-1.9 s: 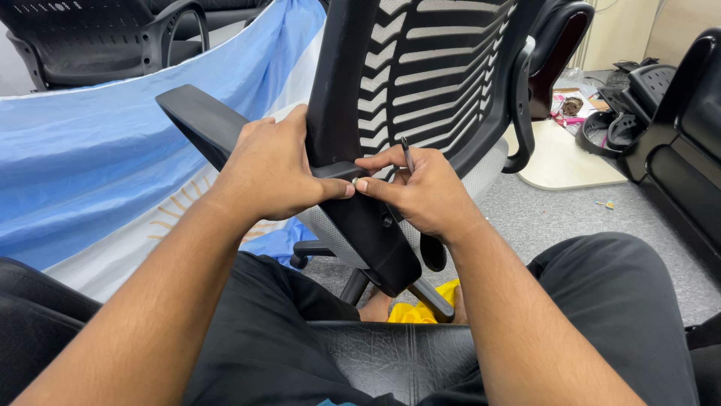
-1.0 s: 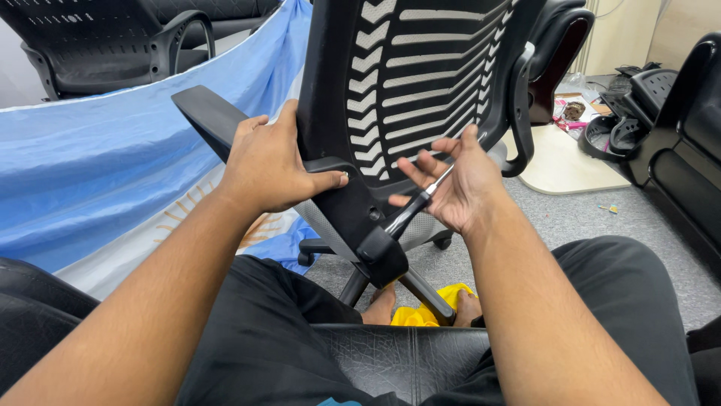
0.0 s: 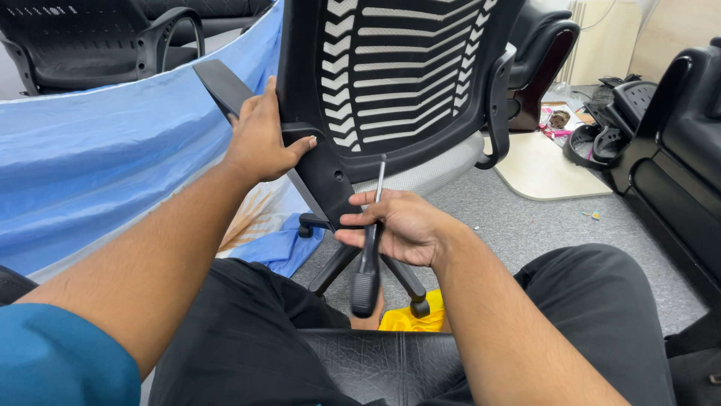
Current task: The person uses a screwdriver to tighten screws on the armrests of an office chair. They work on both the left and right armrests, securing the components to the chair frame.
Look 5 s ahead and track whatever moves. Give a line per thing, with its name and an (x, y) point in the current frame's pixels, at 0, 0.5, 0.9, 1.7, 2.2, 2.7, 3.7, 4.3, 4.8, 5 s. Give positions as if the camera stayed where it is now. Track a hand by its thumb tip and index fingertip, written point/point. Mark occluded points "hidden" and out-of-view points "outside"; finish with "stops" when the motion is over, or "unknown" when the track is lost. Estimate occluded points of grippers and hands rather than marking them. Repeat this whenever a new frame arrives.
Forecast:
black-handled screwdriver: (373, 231) (381, 241) (379, 231) (370, 203) (369, 199) (373, 180) (369, 183) stops
left hand: (311, 148)/(265, 77) (311, 148)/(265, 78) (311, 148)/(269, 78) (311, 150)/(274, 78) (311, 152)/(276, 80) (309, 152)/(275, 78) (305, 156)/(283, 85) (294, 88)/(274, 112) stops
right hand: (367, 210)/(358, 203) (367, 204)/(347, 232) (354, 204)/(346, 219) (355, 194)/(355, 219) (357, 194)/(358, 218) (378, 195)/(377, 188) (373, 176)/(364, 163) (371, 198)/(374, 189) (375, 195)/(368, 167) (372, 198)/(366, 172)

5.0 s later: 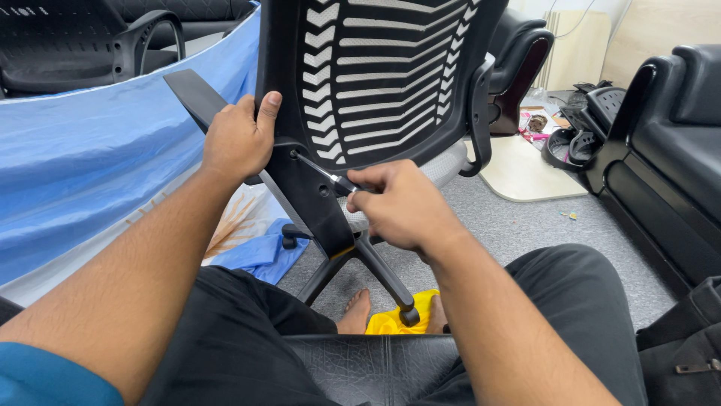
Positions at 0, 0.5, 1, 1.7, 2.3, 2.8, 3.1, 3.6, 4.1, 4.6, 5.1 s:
black-handled screwdriver: (350, 189) (349, 194) (349, 191) (340, 190) (346, 193) (346, 185) (349, 176) (339, 189) (341, 191) (343, 188) (343, 174)
left hand: (276, 93)/(257, 122) (275, 101)/(257, 123) (299, 160)/(264, 134) (305, 167)/(290, 156) (313, 170)/(300, 160) (269, 136)/(266, 137) (280, 126)/(276, 131) (293, 163)/(288, 147) (294, 165)/(288, 149) (295, 163)/(288, 149) (255, 121)/(278, 142)
right hand: (357, 205)/(350, 179) (358, 190)/(352, 197) (356, 195)/(351, 175) (346, 198)/(343, 178) (358, 179)/(341, 180) (352, 197)/(353, 199) (354, 183)/(355, 167) (344, 201)/(339, 175) (354, 195)/(347, 180) (358, 178)/(350, 189) (356, 191)/(352, 167)

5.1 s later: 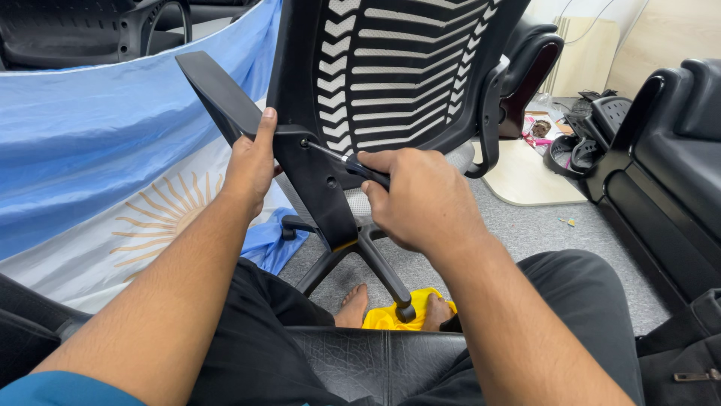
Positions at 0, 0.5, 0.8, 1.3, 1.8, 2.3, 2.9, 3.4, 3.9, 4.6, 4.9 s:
black-handled screwdriver: (358, 169) (353, 174) (349, 176) (348, 187) (346, 183) (352, 172) (343, 184) (336, 185) (336, 189) (347, 184) (354, 179)
left hand: (268, 110)/(289, 132) (265, 109)/(286, 131) (265, 109)/(286, 133) (263, 110)/(283, 130) (266, 110)/(284, 136) (265, 110)/(283, 132) (273, 122)/(283, 131) stops
right hand: (371, 188)/(367, 163) (356, 185)/(347, 164) (355, 178)/(350, 164) (364, 183)/(345, 181) (346, 205)/(363, 184) (361, 183)/(360, 160) (351, 199)/(347, 171) (341, 193)/(342, 175) (355, 186)/(355, 193) (358, 198)/(361, 193) (367, 192)/(370, 176)

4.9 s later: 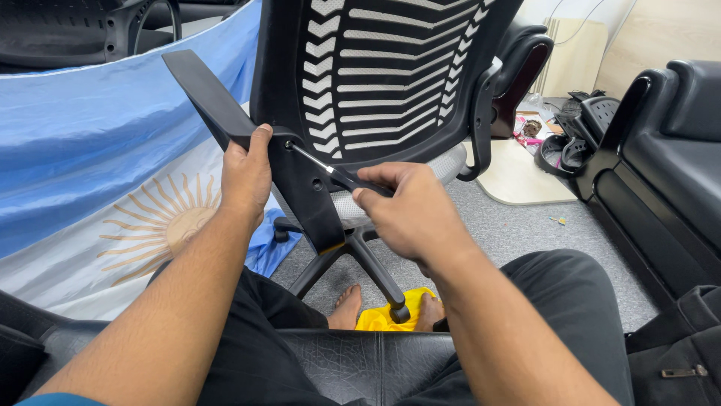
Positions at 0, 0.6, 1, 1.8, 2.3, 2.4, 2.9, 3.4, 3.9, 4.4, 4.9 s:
black-handled screwdriver: (345, 180) (335, 185) (332, 186) (342, 185) (344, 177) (344, 177) (338, 177) (340, 184) (342, 185) (345, 174) (329, 188)
left hand: (264, 126)/(274, 134) (302, 163)/(278, 137) (301, 162)/(282, 137) (304, 159)/(273, 134) (305, 150)/(273, 134) (306, 150)/(274, 134) (303, 150)/(276, 133) (304, 149)/(269, 131) (305, 150)/(272, 134) (305, 149)/(274, 131) (306, 156)/(273, 133)
right hand: (358, 194)/(361, 178) (340, 198)/(340, 175) (339, 198)/(342, 180) (350, 189)/(358, 191) (353, 189)/(351, 166) (351, 193)/(346, 171) (341, 179)/(342, 163) (361, 181)/(346, 184) (351, 218)/(359, 195) (357, 192)/(350, 167) (327, 191)/(331, 166)

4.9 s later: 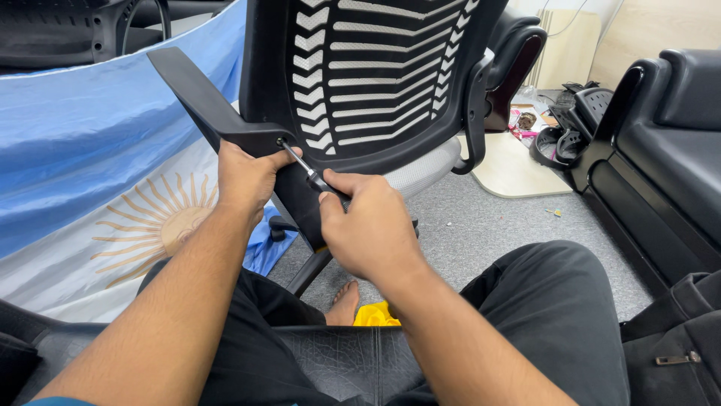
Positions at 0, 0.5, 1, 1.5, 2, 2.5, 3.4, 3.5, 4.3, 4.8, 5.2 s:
black-handled screwdriver: (322, 186) (329, 190) (333, 183) (326, 182) (328, 191) (330, 182) (324, 189) (324, 187) (338, 175) (330, 176) (328, 190)
right hand: (321, 189)/(324, 163) (344, 181)/(342, 195) (350, 216)/(358, 200) (335, 197)/(333, 170) (344, 186)/(339, 195) (344, 210)/(342, 168) (339, 182)/(331, 193) (341, 182)/(332, 193) (346, 181)/(340, 162) (343, 183)/(339, 172) (350, 184)/(334, 188)

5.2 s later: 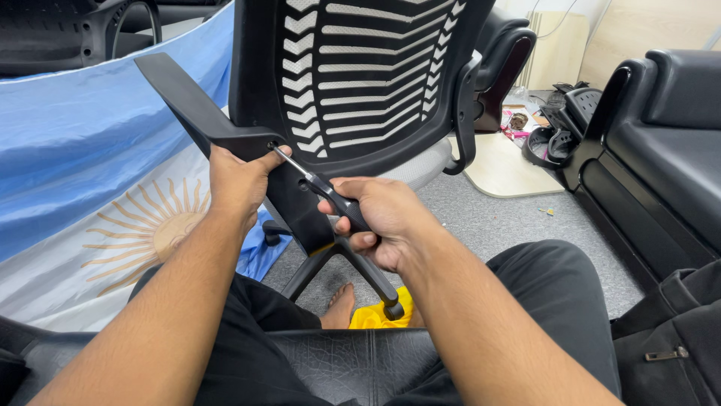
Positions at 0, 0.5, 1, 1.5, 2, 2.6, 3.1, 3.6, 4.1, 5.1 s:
black-handled screwdriver: (321, 189) (325, 183) (324, 179) (319, 186) (338, 187) (337, 174) (309, 181) (186, 256) (88, 371) (123, 333)
left hand: (289, 152)/(258, 130) (293, 150)/(261, 134) (293, 149)/(260, 135) (291, 151)/(258, 131) (288, 156)/(260, 133) (284, 145)/(262, 133) (276, 151)/(266, 132) (143, 254)/(159, 239) outside outside
right hand: (343, 183)/(327, 188) (332, 204)/(329, 186) (330, 193)/(327, 171) (323, 188)/(326, 173) (356, 185)/(347, 185) (368, 186)/(336, 190) (341, 189)/(314, 191) (210, 266)/(181, 262) (36, 386)/(64, 392) (73, 347)/(78, 372)

